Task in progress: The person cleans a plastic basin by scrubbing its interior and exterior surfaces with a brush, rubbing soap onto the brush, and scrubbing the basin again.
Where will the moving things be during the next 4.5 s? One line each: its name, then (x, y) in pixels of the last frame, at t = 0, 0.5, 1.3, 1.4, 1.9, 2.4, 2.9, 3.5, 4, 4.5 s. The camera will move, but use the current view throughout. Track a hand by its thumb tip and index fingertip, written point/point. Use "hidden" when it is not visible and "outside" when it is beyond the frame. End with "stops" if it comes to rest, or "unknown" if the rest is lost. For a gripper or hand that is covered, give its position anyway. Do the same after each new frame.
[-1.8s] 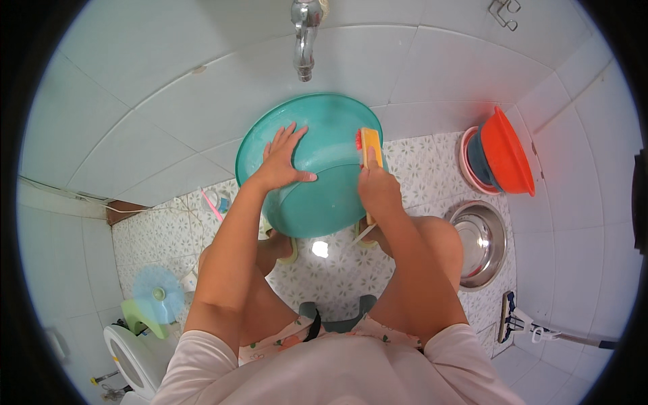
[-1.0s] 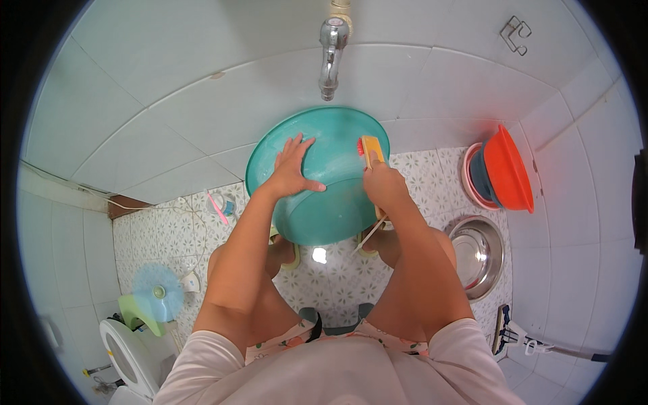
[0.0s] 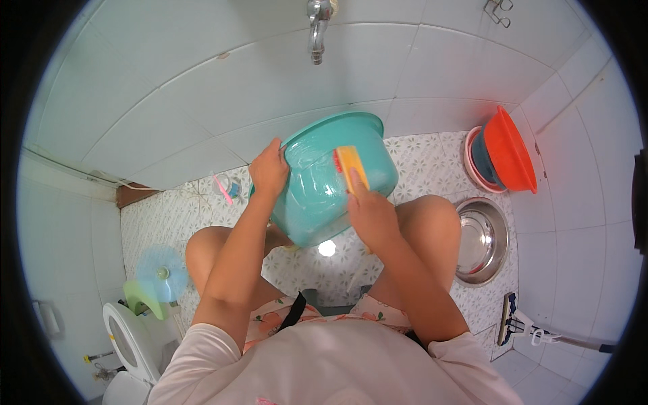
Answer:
teal plastic basin: (326, 179) (280, 206) (276, 210) (278, 209) (283, 205) (278, 202) (281, 181) stops
yellow scrub brush with red bristles: (352, 174) (314, 193) (289, 217) (307, 199) (322, 185) (312, 176) (292, 182) (281, 184) (283, 183) (307, 176)
left hand: (283, 146)/(279, 147) (232, 189)/(232, 181) (265, 219)/(245, 174) (264, 217)/(245, 173) (262, 205)/(247, 170) (254, 198)/(241, 167) (257, 191)/(243, 155) (258, 192)/(244, 152) stops
right hand: (352, 196)/(355, 168) (324, 214)/(316, 181) (301, 232)/(293, 206) (311, 216)/(305, 189) (318, 202)/(318, 172) (312, 190)/(314, 168) (303, 211)/(298, 183) (296, 205)/(290, 181) (297, 207)/(292, 180) (308, 207)/(302, 178)

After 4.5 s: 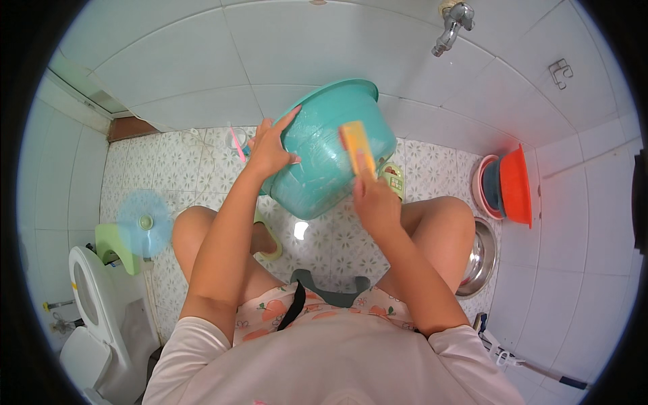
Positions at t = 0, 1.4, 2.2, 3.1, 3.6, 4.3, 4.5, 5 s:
teal plastic basin: (326, 148) (330, 148) (326, 149) (334, 149) (338, 150) (327, 158) (328, 156) (334, 168)
yellow scrub brush with red bristles: (359, 153) (370, 134) (357, 133) (364, 119) (366, 121) (315, 147) (353, 123) (368, 130)
left hand: (295, 161)/(298, 108) (301, 160)/(302, 110) (301, 162)/(304, 110) (288, 142)/(309, 112) (298, 132)/(305, 110) (286, 130)/(289, 119) (288, 128)/(291, 118) (293, 131)/(296, 124)
right hand: (351, 184)/(355, 154) (360, 156)/(367, 128) (350, 159)/(360, 129) (354, 142)/(366, 117) (354, 149)/(363, 122) (323, 174)/(329, 146) (340, 152)/(348, 126) (355, 151)/(366, 126)

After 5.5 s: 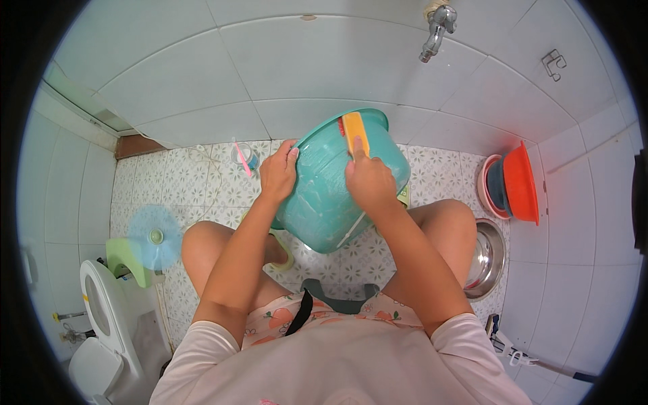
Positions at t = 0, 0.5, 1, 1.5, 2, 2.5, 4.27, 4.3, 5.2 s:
yellow scrub brush with red bristles: (356, 140) (342, 154) (321, 171) (317, 176) (326, 177) (341, 170) (388, 191) (386, 192) (422, 172)
left hand: (294, 147)/(296, 141) (293, 144)/(295, 139) (297, 142)/(301, 135) (300, 144)/(303, 136) (299, 142)/(302, 136) (297, 141)/(301, 133) (302, 153)/(303, 140) (306, 155)/(305, 143) (300, 166)/(325, 139)
right hand: (346, 165)/(353, 140) (343, 186)/(347, 156) (335, 197)/(332, 167) (326, 205)/(323, 174) (340, 205)/(339, 173) (349, 201)/(348, 169) (394, 191)/(387, 174) (394, 191)/(386, 175) (428, 177)/(419, 155)

